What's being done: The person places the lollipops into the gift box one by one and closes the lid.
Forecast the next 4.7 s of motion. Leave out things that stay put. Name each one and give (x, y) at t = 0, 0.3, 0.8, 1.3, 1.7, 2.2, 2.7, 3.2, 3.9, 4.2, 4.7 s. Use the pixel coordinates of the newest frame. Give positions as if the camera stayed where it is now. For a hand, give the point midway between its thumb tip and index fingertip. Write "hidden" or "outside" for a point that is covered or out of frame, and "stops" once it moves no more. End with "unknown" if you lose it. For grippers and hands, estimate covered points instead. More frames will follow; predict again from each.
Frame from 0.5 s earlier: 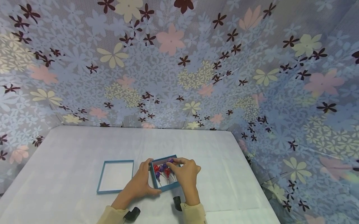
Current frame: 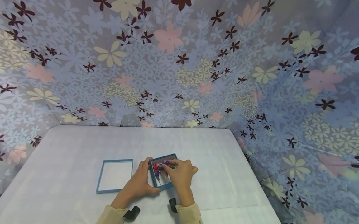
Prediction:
left hand: (162, 172) (162, 171) (161, 172) (162, 172) (162, 172) (162, 172) (162, 172) (162, 172) (151, 172) (122, 171) (111, 175)
right hand: (170, 162) (168, 163) (168, 165) (168, 166) (168, 166) (168, 166) (169, 166) (169, 164) (156, 160) (143, 170) (136, 175)

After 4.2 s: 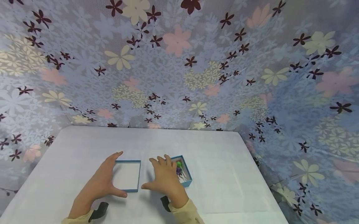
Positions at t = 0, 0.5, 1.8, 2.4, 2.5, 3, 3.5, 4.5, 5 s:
blue gift box lid: (125, 176) (125, 176) (124, 173) (143, 176) (147, 172) (171, 180) (179, 182) (180, 178) (175, 174)
left hand: (131, 172) (120, 176) (123, 169) (135, 171) (140, 172) (158, 182) (167, 187) (172, 179) (169, 174)
right hand: (151, 171) (144, 176) (140, 173) (163, 164) (172, 160) (195, 163) (203, 163) (195, 175) (189, 170)

